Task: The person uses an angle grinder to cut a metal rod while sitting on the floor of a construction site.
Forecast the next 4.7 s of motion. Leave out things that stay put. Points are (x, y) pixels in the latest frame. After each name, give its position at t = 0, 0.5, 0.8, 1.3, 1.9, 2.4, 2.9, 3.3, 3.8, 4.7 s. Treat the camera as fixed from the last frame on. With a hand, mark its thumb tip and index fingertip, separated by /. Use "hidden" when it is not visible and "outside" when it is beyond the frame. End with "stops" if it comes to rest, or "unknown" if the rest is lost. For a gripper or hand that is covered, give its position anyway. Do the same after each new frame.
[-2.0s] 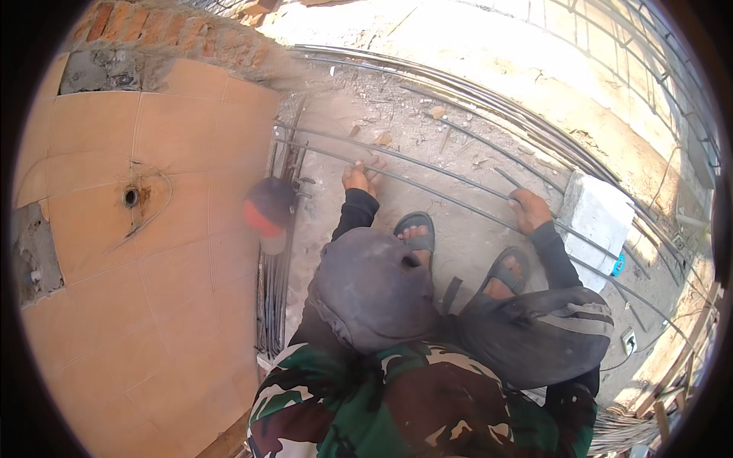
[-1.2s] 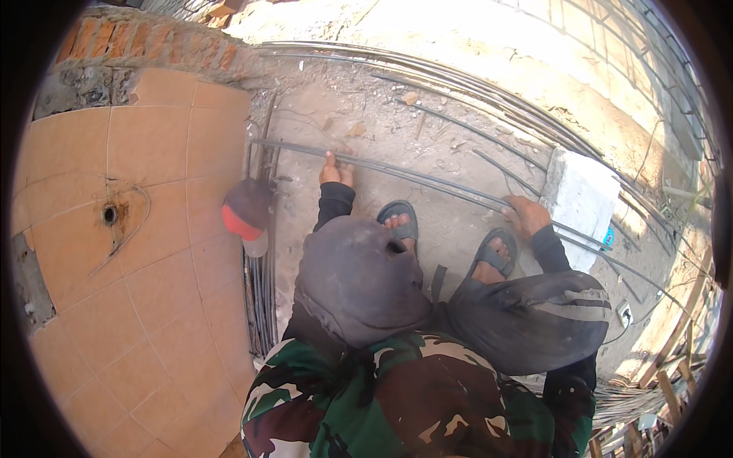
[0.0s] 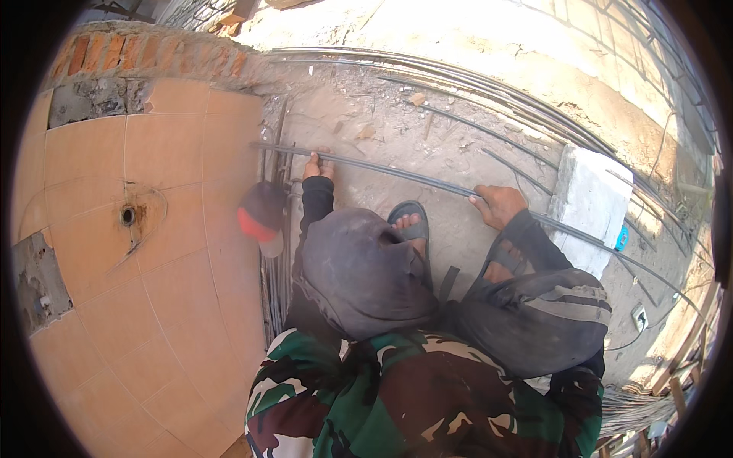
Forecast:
thin steel rebar rods: (419, 180) (402, 188) (398, 191) (402, 190) (435, 192) (462, 202) (464, 202) (427, 190) (500, 218) (500, 218)
left hand: (310, 151)/(316, 148) (306, 165)/(311, 163) (309, 167)/(313, 166) (312, 166)/(312, 167) (300, 159)/(305, 156) (298, 154)/(303, 152) (301, 158)/(306, 155) (317, 159)/(320, 156) (308, 179)/(313, 177) (202, 359)/(253, 425)
right hand: (474, 198)/(481, 195) (474, 212)/(482, 210) (477, 216)/(482, 212) (474, 216)/(483, 212) (469, 213)/(481, 208) (472, 213)/(486, 208) (471, 215)/(489, 209) (479, 220)/(498, 206) (496, 215)/(509, 193) unknown

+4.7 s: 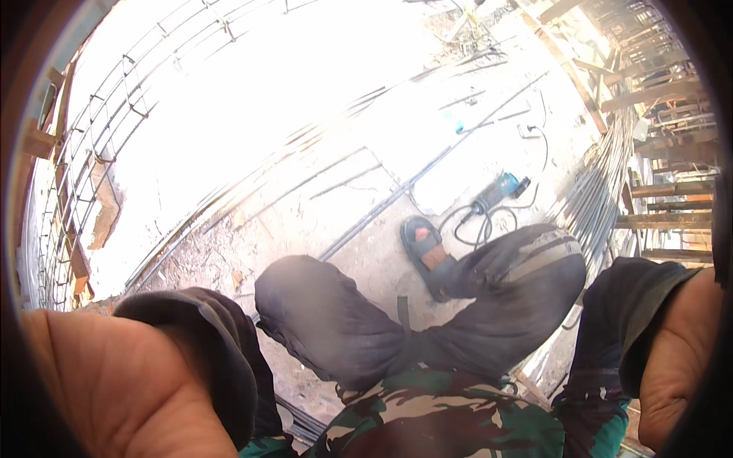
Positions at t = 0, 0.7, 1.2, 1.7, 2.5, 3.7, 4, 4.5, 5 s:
teal angle grinder: (499, 191) (499, 191) (499, 191) (499, 191) (499, 191) (537, 163) (550, 153) (537, 163) (531, 173)
left hand: outside (534, 417)/(577, 348) (642, 274)/(632, 237) (684, 300)/(679, 264) (603, 339)/(585, 332) (526, 196)/(506, 173) (540, 185)/(520, 171) (525, 215)/(509, 183) (529, 221)/(517, 192)

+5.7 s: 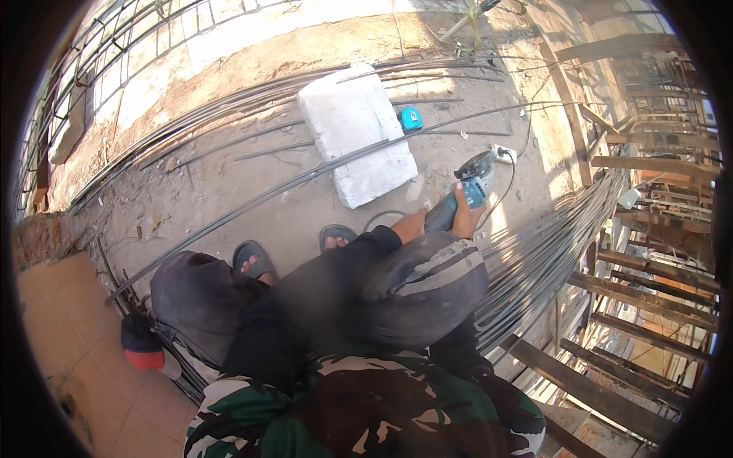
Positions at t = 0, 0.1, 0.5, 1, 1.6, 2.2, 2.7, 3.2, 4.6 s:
thin steel rebar rods: (254, 203) (254, 203) (254, 203) (240, 210) (237, 212) (232, 216) stops
teal angle grinder: (460, 196) (459, 193) (448, 170) (430, 158) (423, 151) (418, 148) stops
left hand: (430, 235)/(423, 217) (431, 235)/(422, 219) (394, 185)/(384, 181) (320, 168)/(305, 181) (327, 171)/(308, 184) stops
right hand: (457, 185)/(474, 189) (450, 188)/(471, 188) (444, 187)/(457, 167) (432, 171)/(435, 146) (429, 162)/(431, 139) (430, 161)/(431, 137) (434, 173)/(435, 143) stops

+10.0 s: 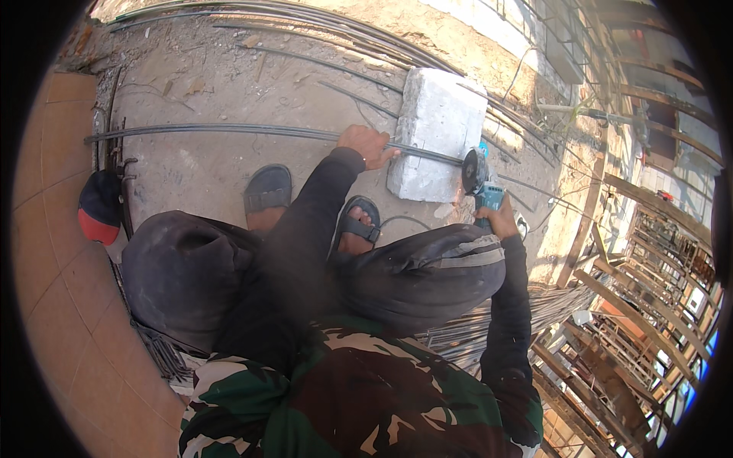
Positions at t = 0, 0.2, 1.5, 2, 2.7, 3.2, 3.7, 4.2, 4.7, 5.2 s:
thin steel rebar rods: (286, 132) (285, 131) (284, 132) (284, 131) (287, 131) (312, 134) (304, 132) (309, 135) (296, 131) (329, 134)
teal angle grinder: (484, 190) (483, 190) (484, 185) (485, 181) (510, 209) (486, 236) (477, 246) (476, 233) (467, 221) (457, 218)
left hand: (396, 152)/(377, 144) (396, 152)/(376, 144) (396, 152)/(376, 144) (396, 152)/(377, 144) (394, 151)/(373, 144) (388, 149)/(367, 143) (385, 149)/(363, 141) (384, 150)/(363, 142) (377, 150)/(360, 136) (323, 141)/(329, 117)
right hand: (478, 211)/(490, 192) (478, 210)/(491, 191) (480, 206)/(491, 191) (480, 202)/(492, 188) (501, 223)/(513, 218) (480, 238)/(487, 239) (477, 262)/(462, 242) (476, 236)/(461, 227) (464, 222)/(453, 217) (449, 214)/(445, 224)

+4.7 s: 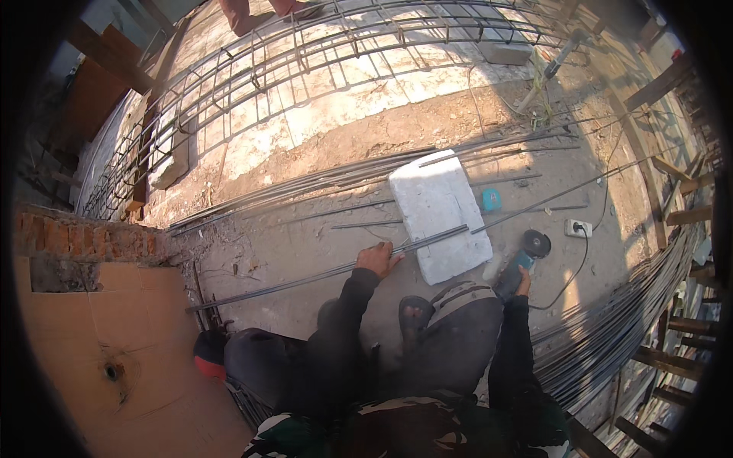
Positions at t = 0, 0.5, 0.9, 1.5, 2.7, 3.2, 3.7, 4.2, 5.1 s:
thin steel rebar rods: (332, 273) (357, 264) (331, 273) (325, 268) (307, 184) (306, 184) (298, 168) (308, 174) (290, 180)
left hand: (400, 256)/(383, 252) (355, 271)/(351, 251) (310, 290)/(306, 268) (318, 274)/(300, 274) (304, 182)/(290, 181) (293, 188)/(292, 182) (281, 172)/(272, 169) (276, 191)/(269, 194) (241, 260)/(241, 264)
right hand: (519, 265)/(509, 266) (505, 265)/(512, 274) (506, 265)/(523, 276) (510, 276)/(523, 290) (510, 270)/(521, 284) (510, 269)/(522, 283) (507, 269)/(519, 282) (510, 272)/(521, 283) (529, 208)/(525, 202)

